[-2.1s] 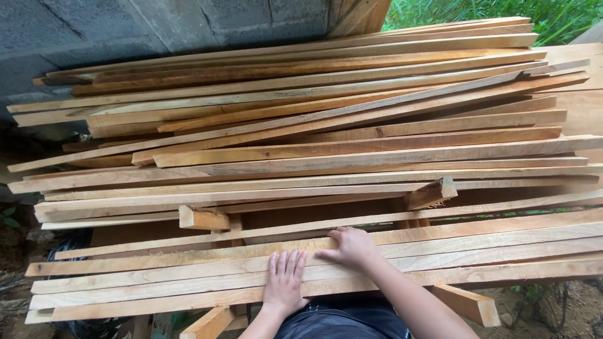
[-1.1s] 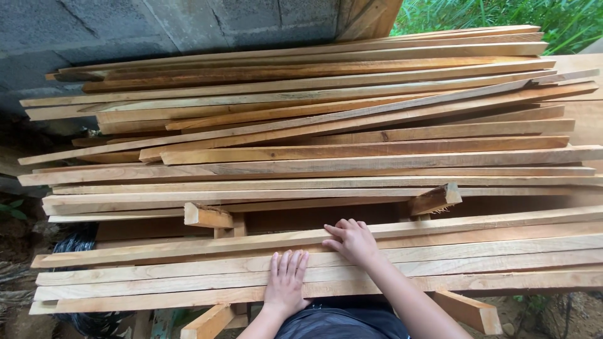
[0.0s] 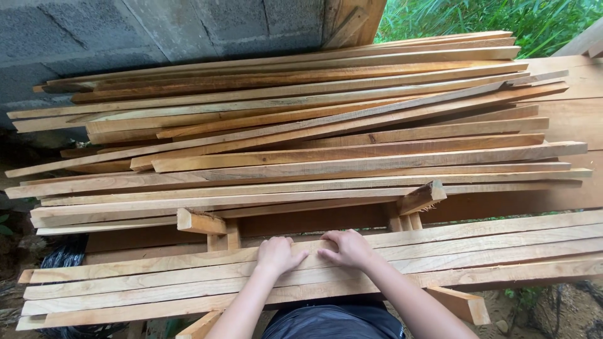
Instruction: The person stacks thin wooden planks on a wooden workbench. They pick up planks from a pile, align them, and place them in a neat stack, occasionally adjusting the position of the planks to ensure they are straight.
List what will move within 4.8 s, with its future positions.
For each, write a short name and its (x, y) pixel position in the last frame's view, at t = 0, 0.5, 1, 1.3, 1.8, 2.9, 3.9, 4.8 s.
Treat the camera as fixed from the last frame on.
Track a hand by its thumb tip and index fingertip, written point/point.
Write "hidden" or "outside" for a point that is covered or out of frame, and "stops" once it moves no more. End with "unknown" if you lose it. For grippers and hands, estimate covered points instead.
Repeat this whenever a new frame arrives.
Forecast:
left hand: (308, 253)/(289, 251) (310, 265)/(289, 252) (305, 272)/(286, 257) (304, 271)/(286, 256) (311, 275)/(289, 249) (308, 266)/(288, 253) (311, 277)/(293, 235) (306, 302)/(298, 242)
right hand: (319, 251)/(324, 239) (318, 255)/(326, 244) (322, 256)/(325, 246) (319, 252)/(326, 233) (319, 250)/(328, 243) (318, 252)/(328, 243) (306, 246)/(336, 246) (305, 259)/(321, 237)

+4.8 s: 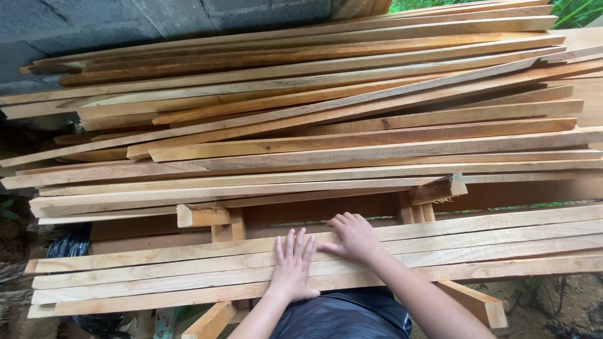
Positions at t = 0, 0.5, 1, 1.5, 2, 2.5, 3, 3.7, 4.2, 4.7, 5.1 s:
thin pale wooden plank: (318, 239) (330, 232) (330, 232) (330, 232) (330, 232) (330, 232) (334, 234) (326, 216) stops
stack of thin wooden planks: (318, 263) (318, 263) (318, 263) (318, 263) (318, 263) (318, 263) (333, 257) (321, 236) (325, 235) (321, 227) (321, 227)
thin wooden plank with a knotty end: (328, 282) (328, 282) (328, 282) (328, 282) (328, 282) (328, 282) (342, 276) (333, 255) (338, 255) (334, 246) (334, 246)
left hand: (317, 296)/(310, 235) (314, 288)/(320, 242) (314, 289)/(321, 246) (313, 285)/(321, 248) (312, 285)/(321, 249) (331, 287)/(319, 249) (251, 277)/(257, 274) (249, 246)/(253, 251) (332, 275)/(315, 240) (322, 271)/(318, 218) (323, 270)/(320, 217)
right hand: (318, 255)/(333, 230) (353, 290)/(356, 235) (347, 289)/(353, 237) (365, 282)/(349, 245) (361, 281)/(346, 243) (371, 275)/(373, 261) (410, 263)/(396, 260) (405, 239)/(394, 236) (361, 275)/(368, 254) (359, 268)/(364, 212) (358, 269)/(363, 211)

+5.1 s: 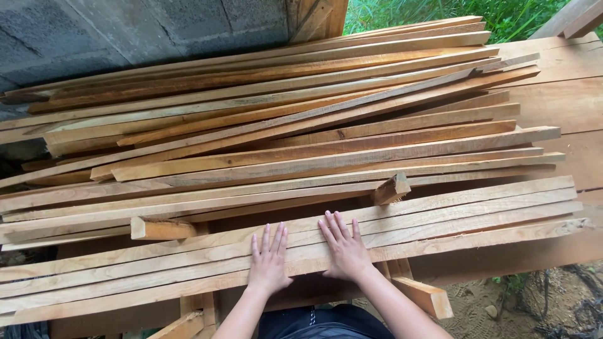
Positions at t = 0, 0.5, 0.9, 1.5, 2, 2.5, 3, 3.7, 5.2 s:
thin wooden plank with a knotty end: (309, 266) (309, 266) (309, 266) (309, 266) (309, 266) (309, 266) (309, 266) (362, 252) (388, 255)
left hand: (291, 282)/(283, 229) (287, 276)/(285, 233) (286, 275)/(287, 234) (285, 272)/(288, 231) (308, 279)/(285, 233) (400, 254)/(368, 217) (398, 252)/(367, 215) (488, 240)/(448, 195) (477, 235)/(441, 200)
right hand: (323, 277)/(323, 219) (303, 247)/(325, 209) (290, 223)/(321, 219) (305, 232)/(318, 209) (386, 246)/(379, 218) (450, 240)/(465, 210) (469, 223)/(468, 210) (553, 205)/(556, 197) (517, 215)/(522, 210)

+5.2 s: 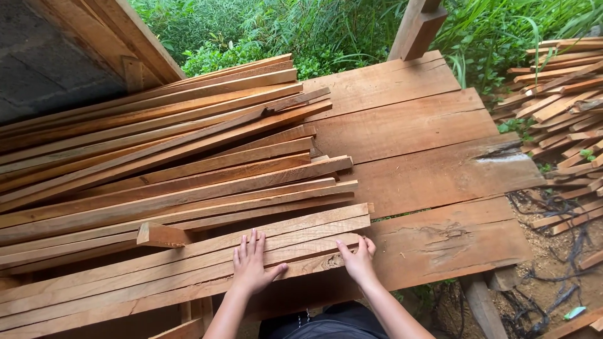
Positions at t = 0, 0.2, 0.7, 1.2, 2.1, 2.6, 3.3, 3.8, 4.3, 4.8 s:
thin pale wooden plank: (184, 253) (184, 253) (184, 253) (184, 253) (184, 253) (180, 258) (163, 265) (160, 273) (173, 273) (176, 265)
stack of thin wooden planks: (190, 274) (190, 274) (190, 274) (190, 274) (190, 274) (190, 274) (190, 274) (190, 274) (173, 297) (178, 289)
thin wooden plank with a knotty end: (193, 292) (192, 293) (180, 295) (175, 295) (175, 295) (175, 295) (175, 295) (175, 295) (210, 287) (217, 290)
left hand: (287, 267)/(260, 232) (285, 265)/(261, 232) (273, 257)/(263, 232) (270, 258)/(262, 234) (271, 238)/(259, 224) (268, 239)/(257, 224) (266, 229)/(258, 222) (281, 229)/(267, 235) (287, 227)/(277, 237) (291, 225)/(279, 238)
right hand: (339, 243)/(359, 235) (330, 243)/(354, 237) (322, 252)/(339, 242) (356, 226)/(371, 218) (301, 244)/(316, 231) (366, 206)/(380, 204) (300, 232)/(323, 213) (330, 229)/(328, 234) (337, 266)/(321, 267) (301, 267)/(298, 272)

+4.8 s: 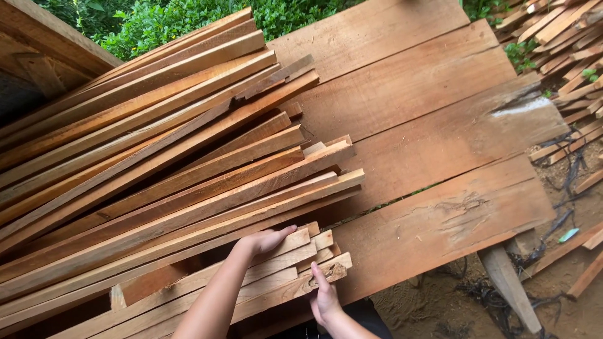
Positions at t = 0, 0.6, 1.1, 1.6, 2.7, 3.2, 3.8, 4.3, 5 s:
thin pale wooden plank: (179, 289) (202, 286) (180, 322) stops
stack of thin wooden planks: (188, 311) (214, 306) (193, 338) stops
thin wooden plank with a knotty end: (231, 315) (251, 313) (226, 327) outside outside outside outside outside outside
left hand: (297, 227)/(285, 238) (319, 218)/(305, 231) (331, 232)/(308, 209) (297, 290)/(296, 246) (284, 301)/(275, 253) (287, 301)/(266, 251) (290, 303)/(258, 252) (288, 302)/(258, 249) (296, 298)/(259, 249)
right hand: (315, 266)/(311, 266) (344, 255)/(333, 258) (382, 239)/(388, 224) (369, 240)/(374, 234) (368, 223)/(367, 215) (346, 197)/(348, 201) (370, 215)/(363, 213) (342, 265)/(337, 256) (373, 250)/(368, 244)

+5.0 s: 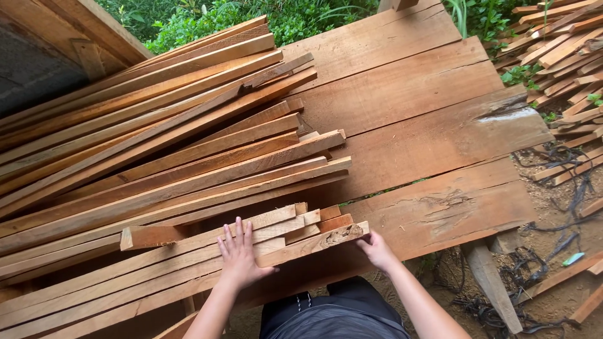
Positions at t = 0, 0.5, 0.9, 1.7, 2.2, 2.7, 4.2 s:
left hand: (275, 271)/(247, 222) (265, 273)/(251, 220) (265, 272)/(251, 220) (269, 271)/(253, 219) (261, 275)/(252, 219) (266, 274)/(252, 220) (268, 239)/(245, 212)
right hand: (356, 241)/(352, 235) (354, 245)/(350, 231) (349, 240)/(352, 220) (368, 232)/(365, 219) (337, 245)/(335, 234) (349, 225)/(348, 215) (338, 206)/(338, 213)

